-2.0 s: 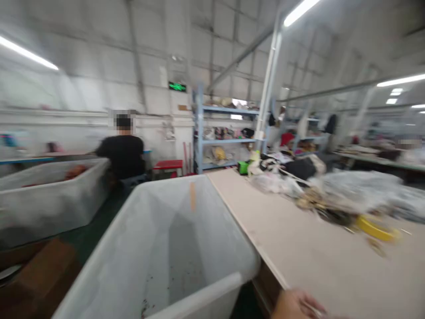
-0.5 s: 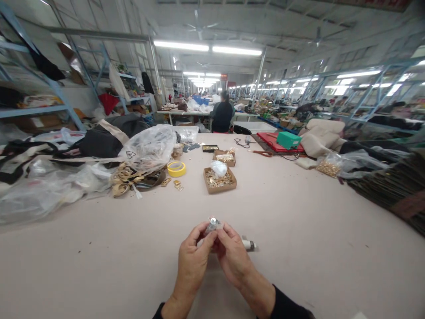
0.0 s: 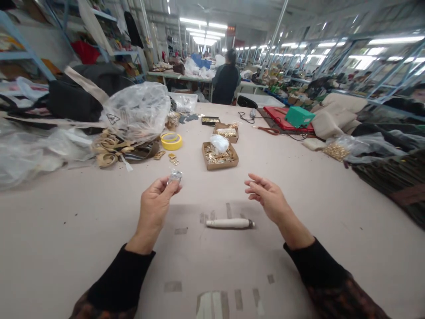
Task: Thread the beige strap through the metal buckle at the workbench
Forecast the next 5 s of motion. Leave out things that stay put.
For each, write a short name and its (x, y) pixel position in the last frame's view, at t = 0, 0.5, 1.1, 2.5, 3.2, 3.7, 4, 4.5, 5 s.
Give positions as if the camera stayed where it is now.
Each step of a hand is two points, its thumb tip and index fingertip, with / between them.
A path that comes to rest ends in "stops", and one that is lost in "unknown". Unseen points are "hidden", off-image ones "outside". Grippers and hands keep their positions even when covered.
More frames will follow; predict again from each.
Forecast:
silver metal buckle in clear wrap: (175, 178) (167, 184) (170, 185) (127, 179) (124, 178) (107, 178) (90, 179) (114, 175) (116, 173)
long beige strap: (112, 149) (112, 149) (112, 149) (108, 149) (112, 155) (119, 158) (120, 161) (127, 158) hidden
left hand: (179, 179)/(175, 176) (170, 186)/(172, 186) (171, 186)/(172, 186) (121, 180)/(131, 177) (117, 179)/(131, 178) (107, 180)/(115, 178) (92, 179)/(103, 179) (116, 174)/(122, 175) (115, 173)/(121, 172)
right hand: (248, 182)/(247, 175) (224, 185)/(224, 183) (210, 186)/(210, 185) (103, 168)/(106, 163) (112, 152)/(113, 153) (139, 174)/(137, 173) (144, 194)/(132, 201) (141, 156)/(140, 158) unknown

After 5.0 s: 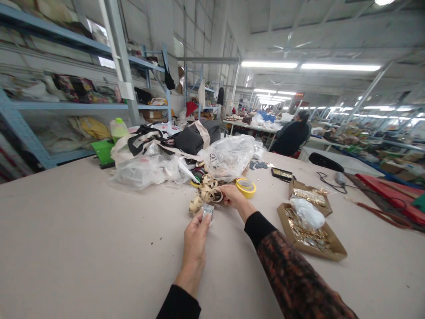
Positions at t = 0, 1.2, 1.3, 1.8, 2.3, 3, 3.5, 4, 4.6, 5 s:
silver metal buckle in clear wrap: (208, 212) (230, 235) (233, 237) (199, 279) outside (183, 293) (182, 298) (176, 266) (182, 256) (185, 260)
long beige strap: hidden (228, 207) (230, 210) (167, 279) hidden (186, 312) (195, 300) (202, 267) (192, 279) (187, 277)
left hand: (211, 214)/(209, 211) (230, 240)/(229, 230) (233, 245)/(233, 233) unknown

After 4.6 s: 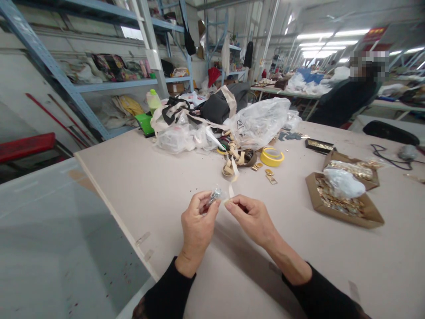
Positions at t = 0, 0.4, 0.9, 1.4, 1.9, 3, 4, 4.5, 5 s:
silver metal buckle in clear wrap: (215, 196) (218, 199) (212, 195) (214, 196) (221, 197) (220, 203) (211, 200) (211, 183) (217, 189)
long beige strap: (232, 187) (231, 186) (233, 188) (228, 186) (230, 183) (229, 182) (240, 177) stops
left hand: (218, 201)/(213, 194) (217, 202)/(217, 196) (214, 198)/(208, 196) (216, 199)/(210, 197) (220, 206)/(223, 196) (222, 208)/(217, 207) (213, 203)/(206, 202) (218, 185)/(205, 184) (220, 192)/(222, 189)
right hand: (228, 205)/(228, 212) (228, 205)/(223, 208) (226, 206)/(223, 211) (225, 203)/(220, 206) (226, 199)/(224, 203) (225, 205)/(222, 208) (227, 209)/(217, 190) (224, 203)/(226, 209) (224, 204)/(230, 215)

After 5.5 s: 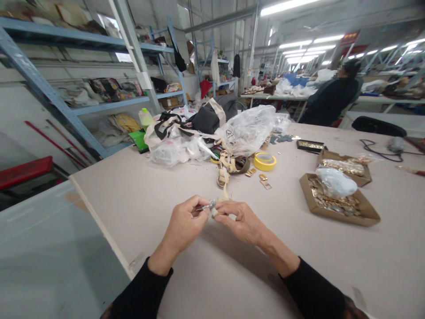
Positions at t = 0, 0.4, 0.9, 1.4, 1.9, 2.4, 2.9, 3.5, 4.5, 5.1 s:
silver metal buckle in clear wrap: (209, 206) (209, 207) (212, 206) (211, 209) (203, 204) (194, 198) (202, 204) (207, 202) (210, 202) (215, 210)
long beige strap: (226, 190) (225, 190) (223, 191) (224, 191) (228, 192) (219, 202) (218, 214) (221, 209) (223, 206) (226, 197)
left hand: (210, 209)/(212, 208) (213, 212)/(212, 208) (210, 209)/(215, 207) (211, 209)/(205, 204) (211, 207)/(204, 205) (198, 198)/(194, 196) (204, 206)/(203, 204) (212, 206)/(208, 203) (211, 208)/(209, 201) (217, 215)/(217, 204)
right hand: (216, 217)/(215, 226) (214, 218)/(216, 229) (215, 216)/(220, 228) (215, 218)/(213, 226) (217, 212)/(211, 220) (231, 211)/(226, 219) (217, 218)/(209, 195) (216, 215)/(215, 211) (217, 211)/(225, 222) (221, 212)/(229, 222)

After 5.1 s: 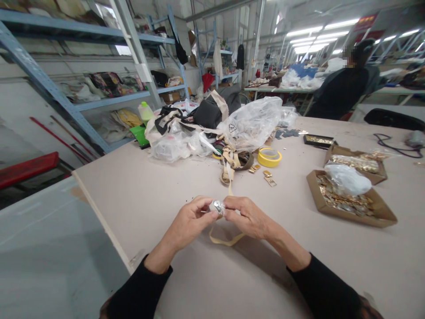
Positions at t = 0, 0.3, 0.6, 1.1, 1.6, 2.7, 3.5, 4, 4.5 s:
silver metal buckle in clear wrap: (216, 208) (217, 211) (217, 213) (211, 191) (208, 184) (399, 207) hidden hidden hidden
long beige strap: (228, 195) (230, 192) (229, 192) (228, 188) (219, 170) stops
small white plastic bag: (348, 180) (348, 180) (348, 180) (348, 180) (348, 180) (348, 180) (340, 169) (372, 167) (372, 168)
left hand: (219, 214)/(219, 202) (218, 217)/(220, 212) (217, 217)/(222, 215) (215, 191)/(210, 183) (206, 194)/(205, 181) (289, 231)/(283, 219) unknown
right hand: (223, 211)/(231, 221) (224, 211)/(225, 222) (225, 210)/(226, 221) (225, 217)/(215, 212) (218, 223)/(213, 202) (404, 203)/(384, 201) (338, 181)/(349, 163) (374, 172)/(373, 165) (381, 174)/(377, 168)

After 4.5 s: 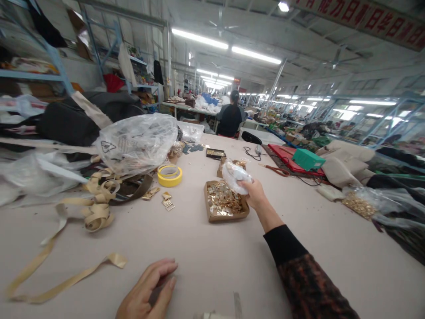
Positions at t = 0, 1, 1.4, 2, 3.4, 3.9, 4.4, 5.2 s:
small white plastic bag: (236, 177) (222, 191) (222, 191) (230, 184) outside outside outside outside
right hand: (239, 181)/(239, 176) (230, 192)/(228, 186) (227, 192)/(227, 185) (236, 184)/(234, 180) unknown

